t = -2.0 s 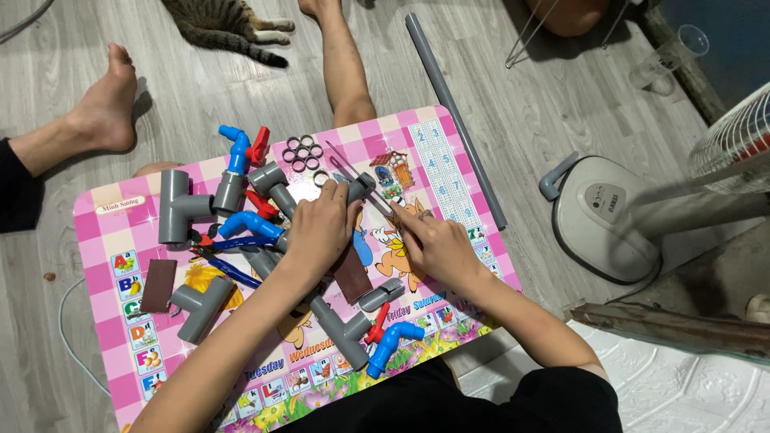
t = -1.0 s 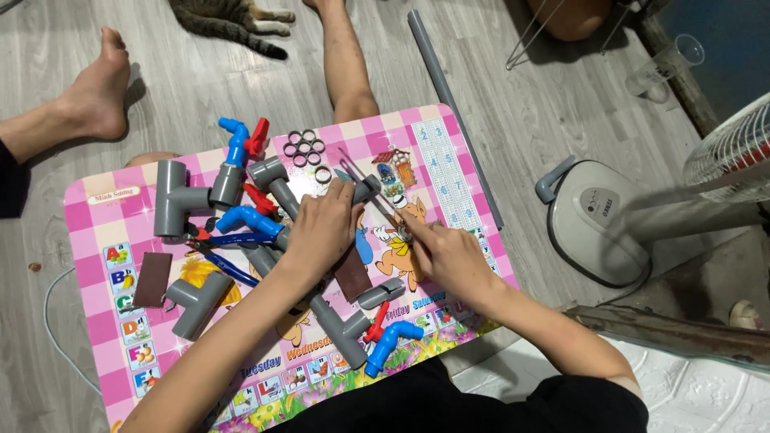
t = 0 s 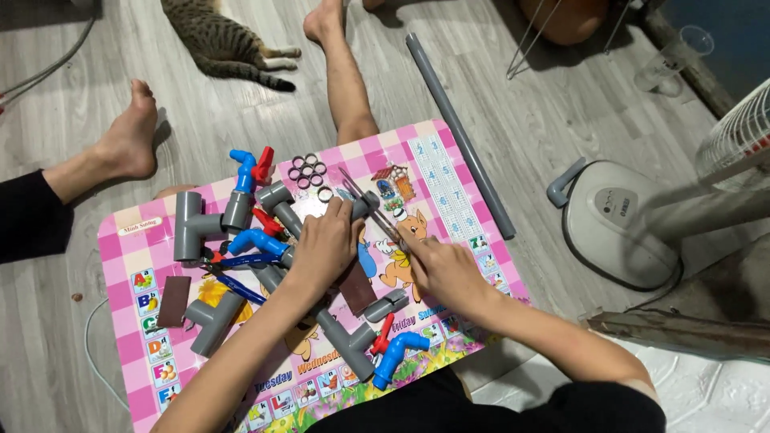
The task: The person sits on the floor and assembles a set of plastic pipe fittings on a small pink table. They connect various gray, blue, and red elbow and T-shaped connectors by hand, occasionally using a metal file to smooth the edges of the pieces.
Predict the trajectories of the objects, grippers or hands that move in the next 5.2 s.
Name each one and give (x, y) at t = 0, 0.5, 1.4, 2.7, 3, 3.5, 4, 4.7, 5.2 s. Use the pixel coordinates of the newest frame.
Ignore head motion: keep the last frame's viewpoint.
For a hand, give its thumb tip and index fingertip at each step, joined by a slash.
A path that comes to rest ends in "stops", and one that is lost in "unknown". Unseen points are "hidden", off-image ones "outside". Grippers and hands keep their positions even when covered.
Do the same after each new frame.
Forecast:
thin metal hacksaw blade: (395, 230) (386, 215) (380, 212) (380, 215) (381, 218) (382, 220) (395, 209) (405, 195) (403, 199)
short gray PVC pipe: (359, 208) (360, 211) (358, 209) (352, 205) (352, 206) (353, 206) (370, 221) (360, 225) (359, 224)
left hand: (360, 220)/(348, 211) (361, 222)/(350, 211) (360, 220)/(343, 206) (357, 213)/(342, 197) (358, 215)/(341, 195) (356, 217)/(342, 199) (372, 231)/(361, 211) (354, 207)/(358, 202) (344, 207)/(356, 195)
right hand: (413, 253)/(398, 226) (403, 235)/(391, 214) (396, 231)/(385, 210) (389, 232)/(378, 206) (391, 233)/(383, 196) (393, 238)/(378, 200) (400, 223)/(396, 191) (413, 206)/(405, 190) (410, 203)/(402, 192)

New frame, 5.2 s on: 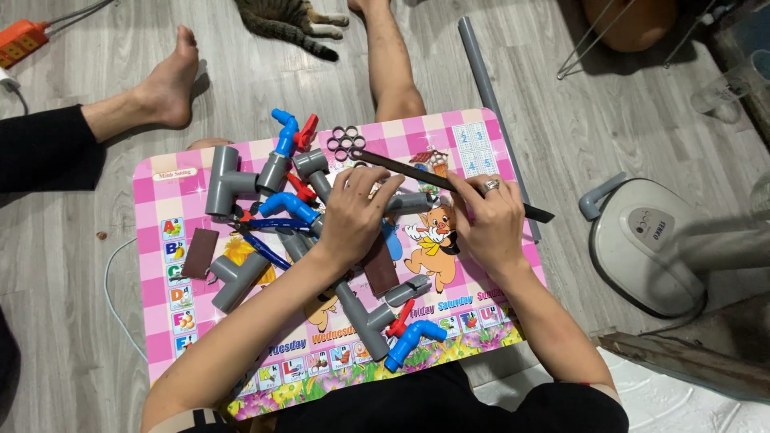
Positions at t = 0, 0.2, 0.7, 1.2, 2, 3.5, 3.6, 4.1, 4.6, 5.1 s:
thin metal hacksaw blade: (448, 184) (442, 189) (443, 200) (450, 198) (500, 160) (459, 179) (458, 178) (459, 176) (459, 178) (463, 182)
left hand: (388, 184)/(404, 172) (395, 188)/(405, 178) (413, 195)/(416, 193) (411, 190)/(411, 194) (401, 182)/(402, 185) (385, 186)/(396, 183) (383, 186)/(397, 182) (380, 183)/(397, 176) (386, 181)/(399, 174) (397, 184)/(406, 178)
right hand: (454, 190)/(448, 177) (456, 193)/(441, 183) (447, 200)/(427, 199) (457, 198)/(441, 199) (516, 175)/(499, 162) (465, 191)/(463, 178) stops

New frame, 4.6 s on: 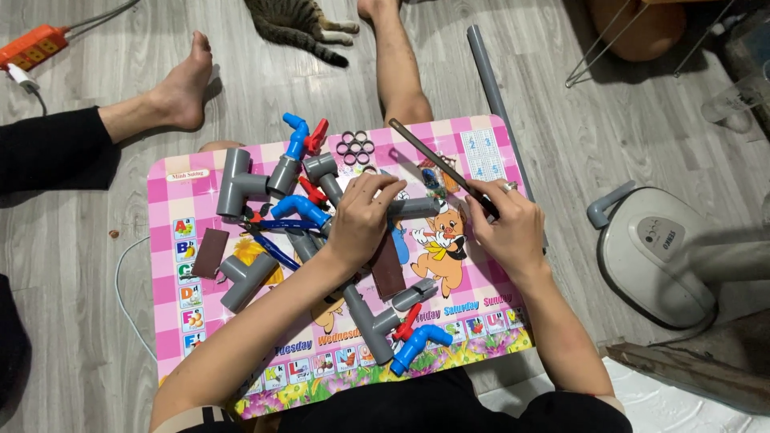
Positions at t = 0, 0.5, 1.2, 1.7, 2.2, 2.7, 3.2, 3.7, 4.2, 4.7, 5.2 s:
left hand: (392, 187)/(405, 181) (403, 190)/(412, 185) (403, 191)/(410, 187) (390, 195)/(408, 181) (396, 192)/(407, 183) (400, 190)/(412, 184) stops

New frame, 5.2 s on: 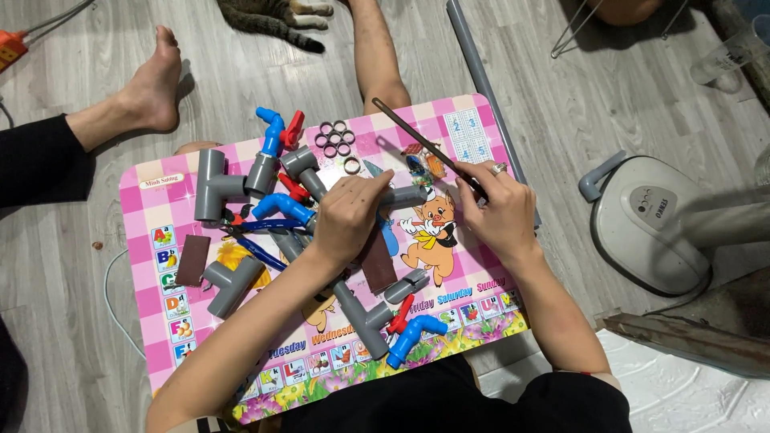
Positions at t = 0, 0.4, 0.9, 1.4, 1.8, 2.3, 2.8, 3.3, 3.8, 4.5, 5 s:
thin metal hacksaw blade: (452, 166) (454, 167) (454, 161) (456, 162) (454, 163) (481, 152) (531, 147) (523, 168) (461, 177) (476, 163) (411, 199)
short gray PVC pipe: (397, 197) (397, 199) (398, 199) (399, 198) (398, 197) (396, 199) (396, 198) (396, 199) (396, 199) (397, 195) (377, 175)
left hand: (386, 182)/(395, 172) (383, 177)/(392, 161) (376, 180)/(397, 160) (386, 181)/(400, 163) (396, 186)/(397, 174) (386, 185)/(393, 177) (382, 190)/(387, 185) (384, 193)/(387, 186) (383, 192)/(386, 188) (396, 204)/(388, 186) (382, 186)/(368, 163)
right hand: (464, 180)/(457, 170) (463, 180)/(455, 170) (466, 177)/(458, 167) (467, 175)/(460, 168) (462, 175)/(457, 167) (498, 175)/(482, 151) (537, 163)/(515, 142) (531, 194)/(519, 170) (468, 188)/(452, 174) (469, 184)/(471, 150) (419, 215)/(404, 184)

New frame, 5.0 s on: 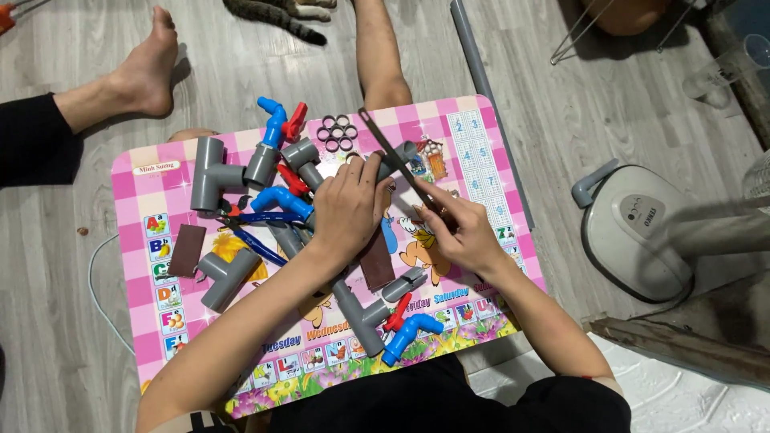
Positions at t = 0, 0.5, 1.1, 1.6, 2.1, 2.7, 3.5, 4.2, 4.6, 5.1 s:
thin metal hacksaw blade: (420, 192) (424, 191) (430, 190) (429, 188) (430, 189) (431, 189) (430, 186) (433, 188) (439, 185) (433, 188)
left hand: (392, 177)/(378, 154) (390, 173)/(373, 152) (394, 173)/(379, 152) (394, 174)/(379, 153) (394, 173)/(380, 153) (396, 175)/(381, 154) (402, 180)/(390, 156) stops
right hand: (428, 209)/(414, 177) (429, 208)/(415, 178) (431, 206)/(420, 175) (432, 206)/(421, 174) (433, 205)/(422, 174) (433, 202)/(423, 174) (434, 199)/(421, 172) (433, 202)/(426, 173) (437, 200)/(432, 168) (435, 203)/(424, 175)

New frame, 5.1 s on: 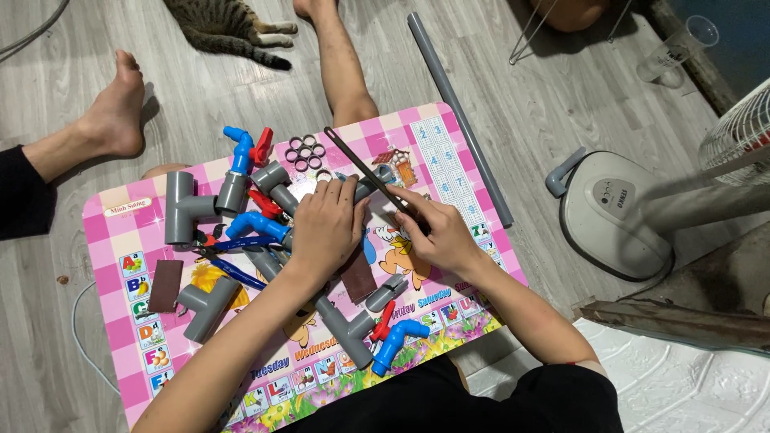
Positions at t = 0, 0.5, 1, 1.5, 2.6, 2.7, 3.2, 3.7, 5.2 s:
right hand: (400, 214)/(386, 188) (402, 216)/(388, 183) (402, 213)/(387, 180) (403, 216)/(382, 182) (397, 219)/(382, 180) (397, 222)/(382, 182) (398, 220)/(384, 181) (395, 221)/(384, 176) (390, 214)/(389, 155)

